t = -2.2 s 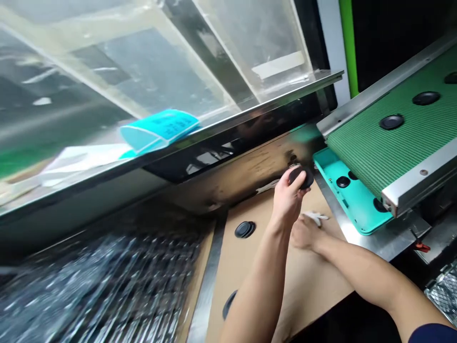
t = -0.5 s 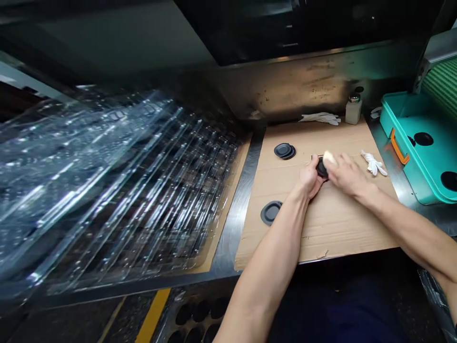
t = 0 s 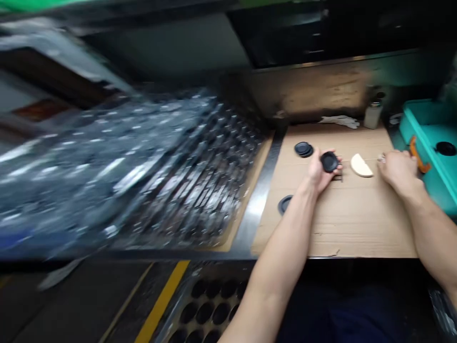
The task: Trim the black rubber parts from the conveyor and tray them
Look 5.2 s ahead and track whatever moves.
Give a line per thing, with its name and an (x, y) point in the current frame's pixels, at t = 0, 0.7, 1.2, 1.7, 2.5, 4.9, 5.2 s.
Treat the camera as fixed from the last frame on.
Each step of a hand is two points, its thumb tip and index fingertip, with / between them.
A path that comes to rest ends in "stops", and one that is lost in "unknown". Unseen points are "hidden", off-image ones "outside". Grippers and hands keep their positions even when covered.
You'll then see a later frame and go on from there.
round black rubber part: (329, 162) (346, 173) (343, 176) (351, 173) hidden (292, 208) (292, 208)
pair of stacked black rubber parts: (303, 150) (303, 150) (303, 150) (303, 150) (303, 150) hidden (355, 174)
small white cloth: (382, 158) (362, 161) (354, 167) (355, 170) (352, 169) (390, 174) (390, 174)
left hand: (323, 145)/(337, 148) (345, 156)/(357, 165) (336, 165)/(356, 172) (335, 150)/(349, 159) unknown
right hand: (378, 156)/(381, 157) (359, 160)/(359, 163) (352, 164)/(351, 165) (352, 167)/(353, 168) (352, 167)/(351, 164) (393, 245)/(388, 242) outside

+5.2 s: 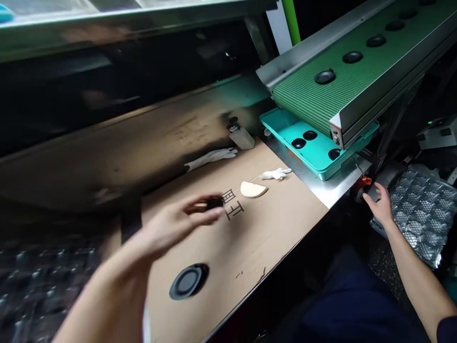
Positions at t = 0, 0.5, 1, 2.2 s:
pair of stacked black rubber parts: (214, 202) (330, 294) (310, 261) (307, 269)
orange air blow gun: (366, 182) (379, 208) (350, 288) (336, 292)
left hand: (231, 215)/(229, 204) (340, 311)/(334, 285) (302, 254)/(308, 250) (299, 261)/(304, 260)
right hand: (366, 194)/(373, 185) (375, 209)/(376, 200) (349, 292)/(352, 285) (341, 297)/(343, 288)

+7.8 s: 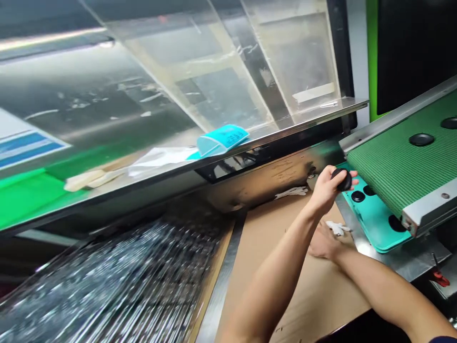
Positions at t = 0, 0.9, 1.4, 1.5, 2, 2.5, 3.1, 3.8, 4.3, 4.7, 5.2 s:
round black rubber part: (342, 179) (280, 234) (283, 236) (286, 234) (283, 239) (273, 236) (286, 247) (288, 250) (279, 245) (273, 243) (267, 247)
cream half-moon sponge: hidden (299, 221) (290, 224) (287, 237) (290, 235) (307, 230) stops
small white cloth: (338, 228) (338, 228) (338, 228) (338, 228) (338, 228) (338, 228) (285, 237) (294, 236) (278, 249) (309, 222) (323, 209)
left hand: (349, 173)/(337, 177) (278, 228)/(283, 223) (282, 229)/(290, 220) (282, 230)/(290, 222) (282, 229)/(290, 227) (265, 230)/(276, 223) (277, 229)/(302, 234) (283, 228)/(303, 243) (267, 231)/(290, 233) (296, 239)/(269, 221) (293, 241)/(266, 224)
right hand: (305, 241)/(303, 234) (294, 230)/(298, 218) (288, 238)/(288, 228) (289, 240)/(288, 229) (295, 245)/(288, 236) (307, 223)/(310, 215) (292, 236)/(293, 236) (298, 235)/(304, 240) (282, 250)/(285, 253) (308, 220)/(311, 220) (322, 210)/(325, 207)

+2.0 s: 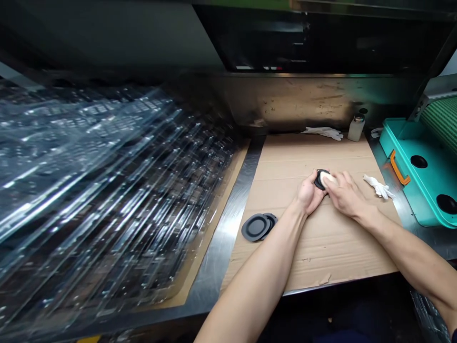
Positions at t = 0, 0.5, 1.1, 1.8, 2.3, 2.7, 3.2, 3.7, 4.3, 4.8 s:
round black rubber part: (321, 179) (310, 172) (331, 188) (336, 191) (323, 182) (324, 176) (323, 178) (260, 220) (255, 226) (262, 227)
cream half-moon sponge: (327, 178) (346, 180) stops
small white cloth: (378, 188) (378, 188) (332, 176) (338, 179) (328, 185) (354, 172) (367, 166) (362, 168) stops
left hand: (317, 170)/(329, 170) (298, 163)/(313, 159) (318, 165)/(344, 181) (329, 166)/(343, 191) (307, 163)/(331, 176) (345, 183)/(315, 153) (346, 184)/(317, 153) (265, 207)/(262, 200) (261, 217)/(253, 210) (277, 227)/(268, 210)
right hand: (329, 190)/(321, 179) (349, 173)/(351, 167) (337, 179)/(332, 180) (340, 181)/(342, 189) (326, 189)/(325, 193) (350, 170)/(349, 172) (363, 166)/(363, 165) (360, 169)/(359, 166) (360, 169)/(359, 166) (359, 171)/(356, 168)

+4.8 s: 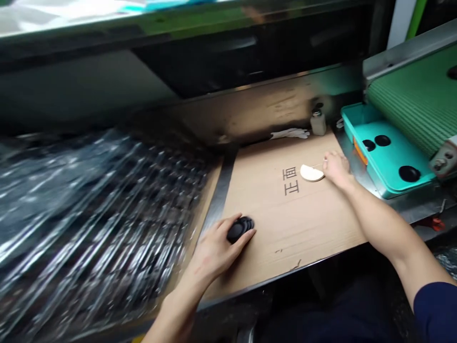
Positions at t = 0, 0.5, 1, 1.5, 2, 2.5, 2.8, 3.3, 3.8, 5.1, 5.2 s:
round black rubber part: (452, 71) (452, 71) (409, 84) (284, 171) (290, 169) (283, 168) (283, 172) (294, 180) (294, 181) (280, 174) (281, 173)
cream half-moon sponge: (311, 173) (311, 173) (311, 173) (311, 173) (311, 173) (311, 173) (311, 173) hidden hidden (307, 165) (304, 158)
small white cloth: (326, 160) (320, 142) (315, 123) (310, 105) (297, 114) (281, 125) (269, 132) (276, 171) (280, 173) (319, 173) (319, 173)
left hand: (252, 229)/(244, 216) (423, 93)/(409, 89) (410, 93)/(410, 83) (288, 168)/(287, 164) (283, 166)/(296, 160) (277, 161)/(290, 156) (273, 163)/(293, 165) (284, 160)/(303, 181) (283, 162)/(302, 182) (271, 170)/(288, 164) (272, 168)/(286, 162)
right hand: (327, 162)/(327, 160) (325, 165)/(323, 162) (324, 170)/(322, 164) (326, 118)/(324, 118) (324, 109)/(323, 112) (323, 105)/(322, 108) (295, 136)/(298, 137) (297, 170)/(299, 173) (296, 171)/(298, 175) (302, 171)/(303, 164) (297, 169)/(298, 162)

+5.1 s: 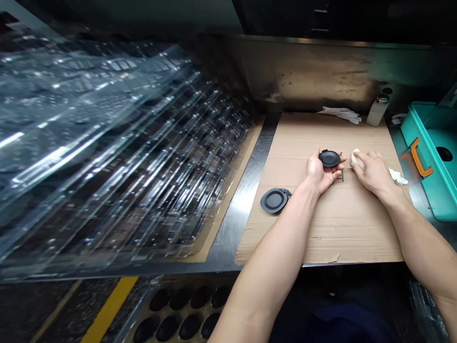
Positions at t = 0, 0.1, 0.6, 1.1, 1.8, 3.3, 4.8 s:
round black rubber part: (329, 158) (332, 158) (336, 159) (334, 162) (327, 152) (346, 171) (342, 163)
cream half-moon sponge: (356, 157) (357, 149) (346, 153) (338, 163) (353, 168) stops
small white cloth: (398, 177) (398, 177) (398, 177) (398, 177) hidden (355, 162) (357, 159)
left hand: (319, 150)/(339, 151) (322, 149)/(339, 148) (329, 151)/(344, 151) (329, 151)/(342, 153) (318, 146)/(333, 139) (342, 153)/(357, 167) (335, 147)/(352, 155)
right hand: (351, 162)/(351, 154) (349, 159)/(349, 151) (339, 168)/(334, 164) (343, 175)/(332, 168) (373, 160)/(382, 154) (352, 162)/(348, 164) (348, 157)/(347, 160)

